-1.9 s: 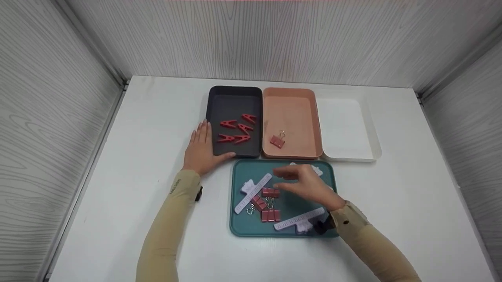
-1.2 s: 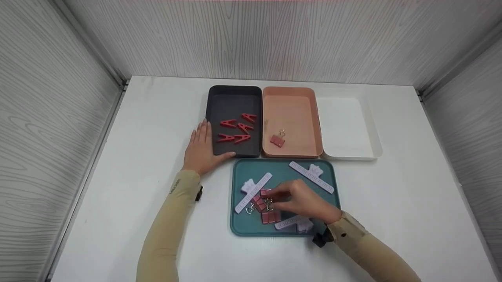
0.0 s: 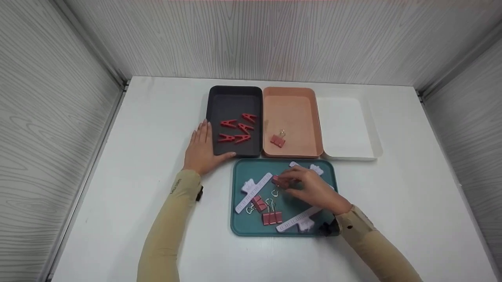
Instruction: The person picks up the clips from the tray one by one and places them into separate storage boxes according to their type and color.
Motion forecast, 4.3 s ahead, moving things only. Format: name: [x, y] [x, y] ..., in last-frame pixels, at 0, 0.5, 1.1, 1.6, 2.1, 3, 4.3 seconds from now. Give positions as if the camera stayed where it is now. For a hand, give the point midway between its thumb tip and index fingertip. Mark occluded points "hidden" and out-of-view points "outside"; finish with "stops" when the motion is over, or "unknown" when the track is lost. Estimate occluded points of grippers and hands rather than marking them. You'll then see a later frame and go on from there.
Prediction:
red binder clip: [278, 182] [278, 183] [278, 188] [278, 187] [282, 181] [293, 160] [302, 143]
right hand: [278, 182] [273, 180] [274, 184] [274, 184] [278, 178] [288, 158] [298, 140]

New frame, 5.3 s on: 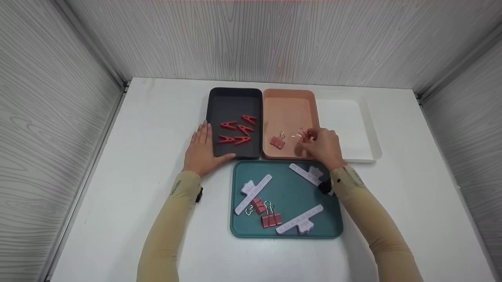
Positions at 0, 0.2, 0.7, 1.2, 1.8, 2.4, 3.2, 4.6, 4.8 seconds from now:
red binder clip: [271, 219] [271, 219] [271, 219] [271, 219] [271, 219] [271, 219] [271, 219] [271, 205] [273, 201]
right hand: [298, 135] [299, 133] [297, 131] [296, 134] [290, 152] [283, 174] [268, 206] [262, 199] [265, 197]

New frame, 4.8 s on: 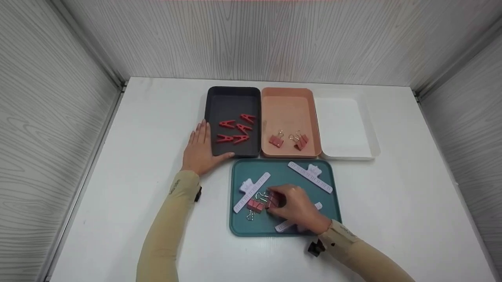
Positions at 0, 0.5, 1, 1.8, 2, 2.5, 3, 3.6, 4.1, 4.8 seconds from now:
red binder clip: [272, 200] [282, 189] [283, 189] [285, 188] [286, 187] [289, 182] [295, 167] [299, 153] [299, 135] [299, 123]
right hand: [264, 195] [279, 185] [279, 185] [281, 184] [283, 182] [286, 178] [293, 165] [296, 151] [298, 132] [296, 120]

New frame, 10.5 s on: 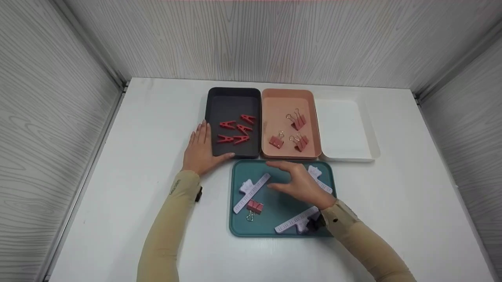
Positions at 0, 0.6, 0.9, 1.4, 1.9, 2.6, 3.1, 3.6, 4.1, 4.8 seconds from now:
right hand: [264, 172] [257, 186] [254, 193] [250, 199] [250, 204] [248, 209] [248, 210] [248, 210] [250, 208] [252, 205]

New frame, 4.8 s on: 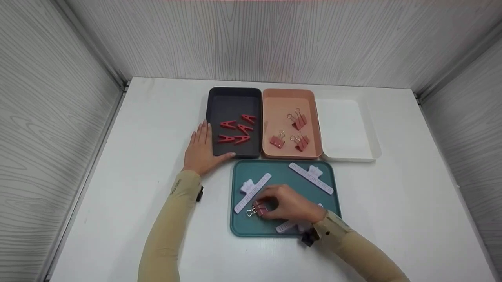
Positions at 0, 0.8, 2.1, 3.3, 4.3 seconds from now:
red binder clip: [260, 209] [261, 204] [265, 194] [283, 164] [292, 126]
right hand: [252, 204] [255, 200] [261, 190] [280, 161] [290, 123]

